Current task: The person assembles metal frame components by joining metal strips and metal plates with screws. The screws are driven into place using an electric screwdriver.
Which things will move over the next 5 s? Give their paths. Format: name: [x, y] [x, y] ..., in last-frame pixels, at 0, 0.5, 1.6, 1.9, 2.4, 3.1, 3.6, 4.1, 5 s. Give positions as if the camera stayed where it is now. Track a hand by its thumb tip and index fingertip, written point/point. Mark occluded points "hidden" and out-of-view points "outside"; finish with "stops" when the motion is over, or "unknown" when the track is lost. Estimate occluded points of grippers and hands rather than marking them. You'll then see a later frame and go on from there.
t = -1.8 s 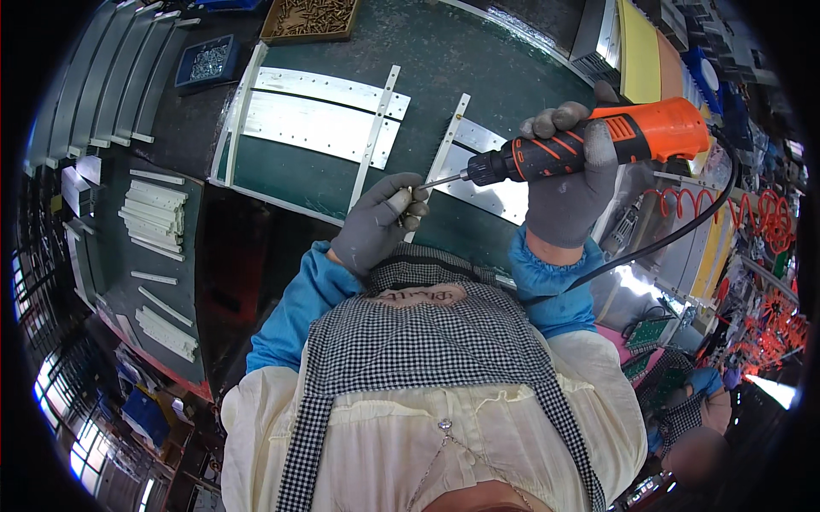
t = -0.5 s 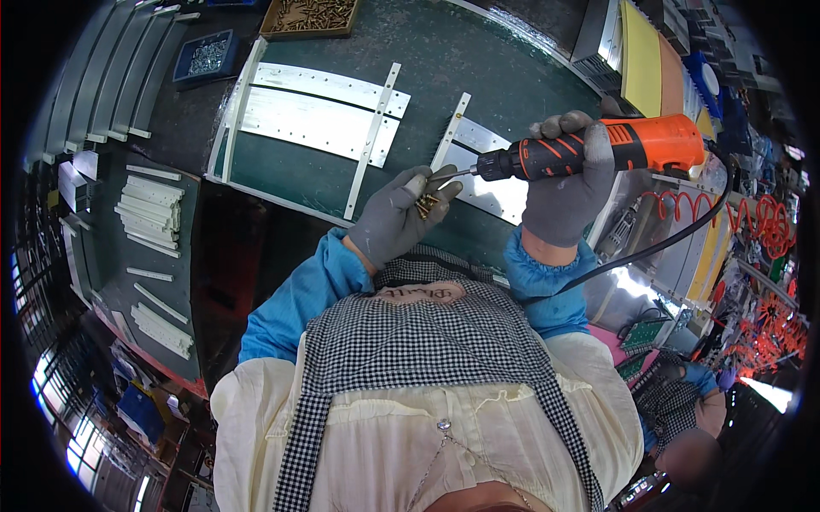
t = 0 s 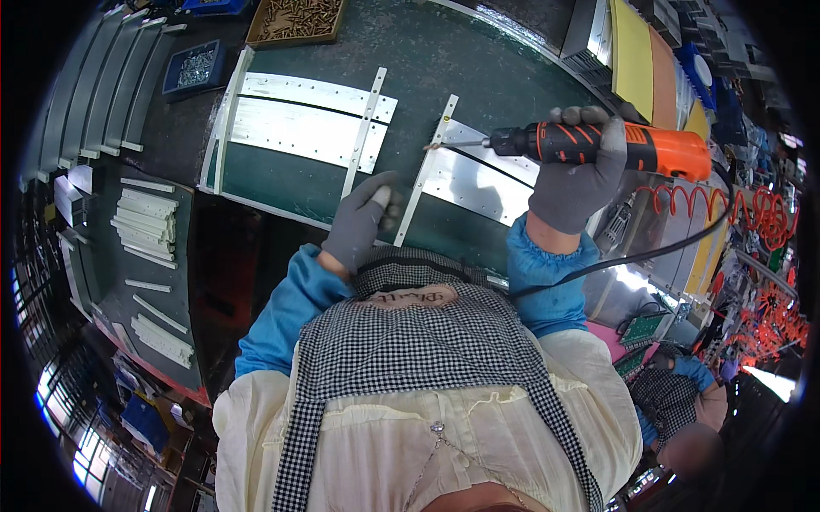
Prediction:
orange and black electric screwdriver: [602, 146] [580, 129] [587, 145] [585, 139] [589, 139] [547, 130] [593, 151] [579, 157] [571, 162]
handful of brass screws: hidden hidden [406, 196] hidden hidden hidden [391, 210] [398, 203] [397, 217]
left hand: [391, 191]/[398, 180] [418, 206]/[412, 206] [402, 193]/[415, 181] [401, 196]/[406, 179] [418, 205]/[415, 195] [419, 206]/[416, 195] [385, 194]/[396, 181] [388, 187]/[403, 173] [381, 172]/[414, 193]
right hand: [609, 125]/[621, 108] [514, 109]/[572, 72] [588, 131]/[594, 88] [591, 117]/[595, 90] [551, 115]/[597, 85] [460, 131]/[517, 70] [574, 141]/[607, 81] [564, 150]/[586, 94] [545, 156]/[574, 97]

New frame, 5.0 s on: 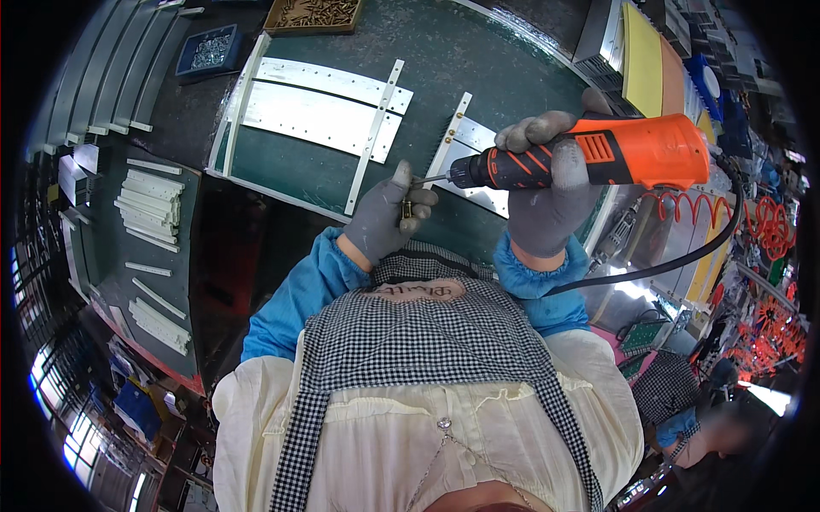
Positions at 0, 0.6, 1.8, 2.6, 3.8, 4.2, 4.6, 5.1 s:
orange and black electric screwdriver: [587, 156] [578, 166] [605, 230] [577, 261] [585, 145] [570, 80] [546, 69] [480, 14]
handful of brass screws: [407, 207] hidden [401, 216] [380, 230] hidden hidden hidden hidden
left hand: [395, 161]/[425, 185] [421, 205]/[411, 199] [391, 203]/[409, 187] [379, 208]/[404, 192] [330, 149]/[342, 158] [378, 170]/[386, 179] stops
right hand: [563, 148]/[590, 95] [530, 159]/[567, 105] [594, 242]/[622, 147] [583, 257]/[615, 201] [576, 109]/[619, 90] [532, 47]/[591, 40] [501, 39]/[556, 26] [398, 30]/outside

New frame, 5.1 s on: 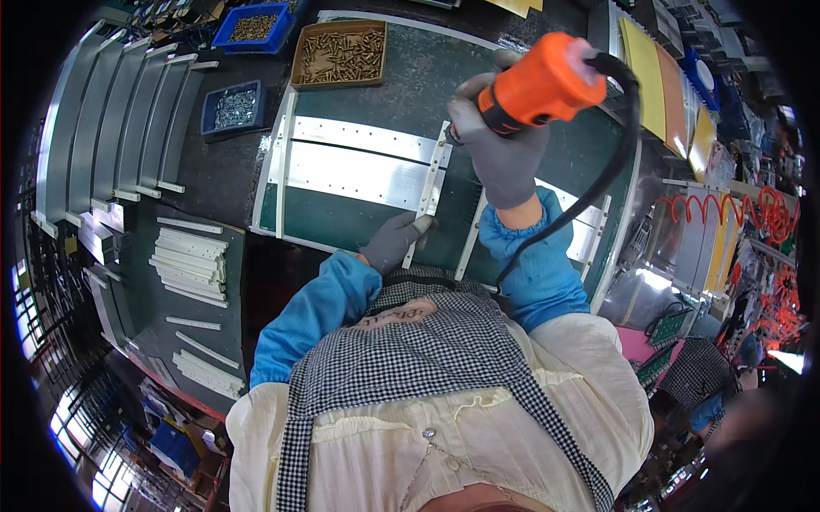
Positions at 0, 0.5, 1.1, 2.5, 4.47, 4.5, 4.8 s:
orange and black electric screwdriver: [528, 92] [586, 131] [549, 158] [573, 155] [521, 137] [541, 145] [557, 159]
left hand: [428, 220]/[434, 228] [377, 213]/[388, 204] [374, 205]/[401, 221] [383, 215]/[389, 197] [415, 235]/[417, 216] [409, 234]/[409, 213] [388, 231]/[389, 184]
right hand: [457, 109]/[500, 58] [576, 121]/[589, 65] [533, 153]/[546, 101] [565, 152]/[570, 93] [452, 156]/[489, 95] [468, 157]/[507, 97] [534, 162]/[537, 103]

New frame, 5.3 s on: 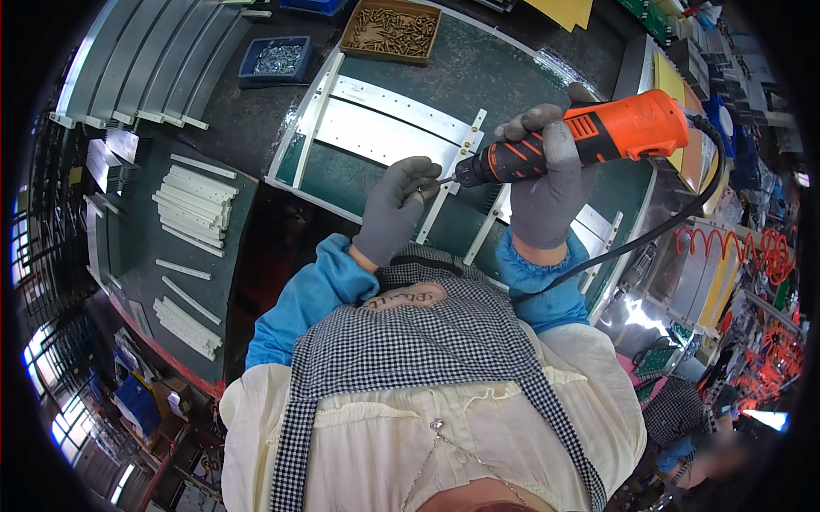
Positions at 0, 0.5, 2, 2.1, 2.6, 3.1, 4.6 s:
orange and black electric screwdriver: [577, 140] [579, 161] [540, 214] [549, 208] [538, 199] [551, 154] [386, 30]
handful of brass screws: hidden hidden hidden [419, 24] [390, 17] [351, 110] [293, 143]
left hand: [419, 200]/[426, 160] [437, 219]/[433, 200] [425, 39]/[427, 24] [420, 28]/[420, 18] [388, 3]/[400, 0] [344, 80]/[371, 87] [288, 109]/[312, 124]
right hand: [554, 130]/[573, 89] [521, 156]/[564, 113] [475, 187]/[550, 152] [485, 183]/[557, 149] [473, 179]/[525, 141] [500, 139]/[613, 41] [343, 20]/outside

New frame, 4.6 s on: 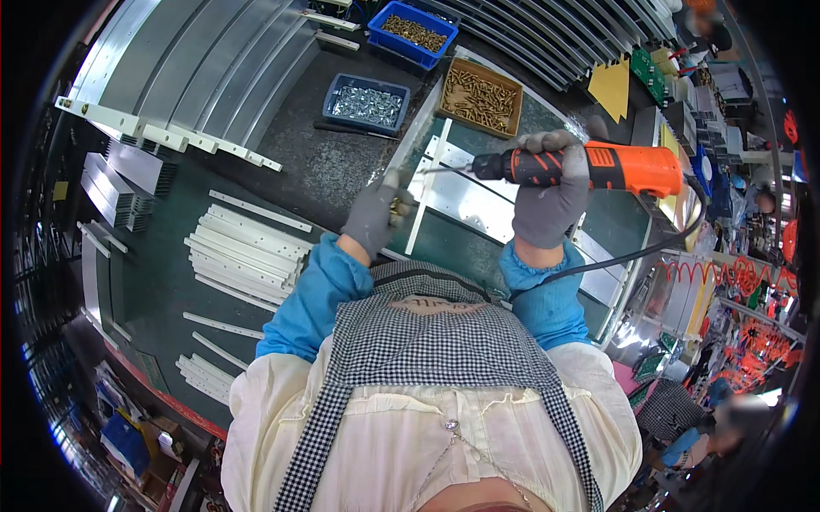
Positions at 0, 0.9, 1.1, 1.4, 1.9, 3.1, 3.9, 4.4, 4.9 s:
orange and black electric screwdriver: [587, 166] [562, 115] [558, 115] [555, 112] [548, 84] [544, 117] [549, 125] [560, 129] [522, 112]
handful of brass screws: [395, 205] hidden hidden hidden hidden [388, 188] hidden hidden hidden
left hand: [395, 170]/[411, 186] [417, 210]/[404, 216] [418, 208]/[406, 216] [416, 208]/[406, 219] [416, 208]/[405, 221] [381, 174]/[406, 166] [398, 182]/[411, 177] [376, 182]/[386, 182] [409, 214]/[405, 219]
right hand: [569, 150]/[590, 120] [524, 96]/[562, 74] [519, 98]/[557, 75] [511, 98]/[548, 71] [508, 74]/[541, 59] [521, 109]/[535, 72] [533, 111]/[547, 86] [531, 112]/[561, 89] [457, 117]/[492, 75]

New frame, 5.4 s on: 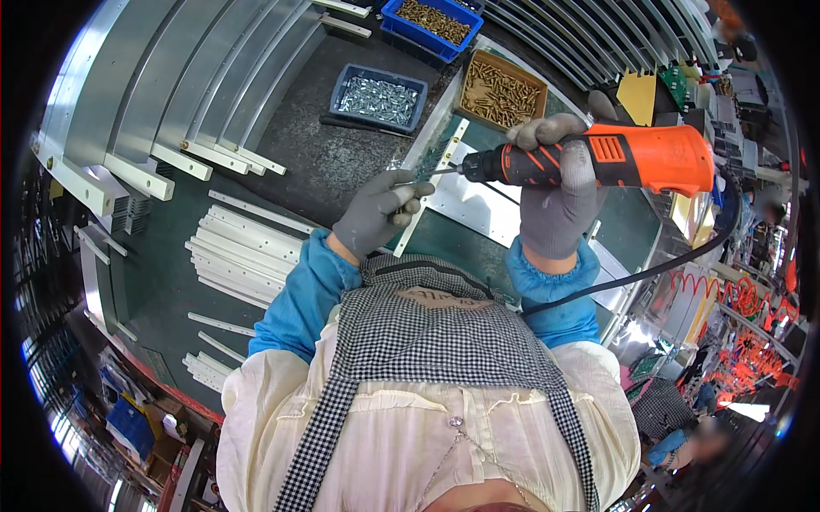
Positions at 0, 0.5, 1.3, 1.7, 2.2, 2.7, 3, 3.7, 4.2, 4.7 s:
orange and black electric screwdriver: [594, 159] [580, 161] [594, 165] [581, 157] [558, 141] [585, 175] [584, 177] [583, 177] [536, 216] [655, 261]
handful of brass screws: hidden hidden hidden hidden hidden [408, 209] [400, 214] hidden hidden [391, 183]
left hand: [407, 192]/[417, 181] [426, 207]/[425, 191] [417, 213]/[413, 213] [422, 218]/[421, 213] [415, 216]/[416, 208] [402, 190]/[422, 183] [400, 186]/[420, 188] [411, 215]/[409, 200] [421, 231]/[418, 218] [400, 166]/[408, 157]
right hand: [572, 153]/[596, 96] [555, 153]/[575, 106] [558, 146]/[597, 115] [522, 144]/[568, 106] [489, 144]/[539, 95] [562, 165]/[584, 117] [564, 168]/[585, 118] [561, 163]/[576, 129] [460, 213]/[503, 146] [638, 261]/[683, 201]

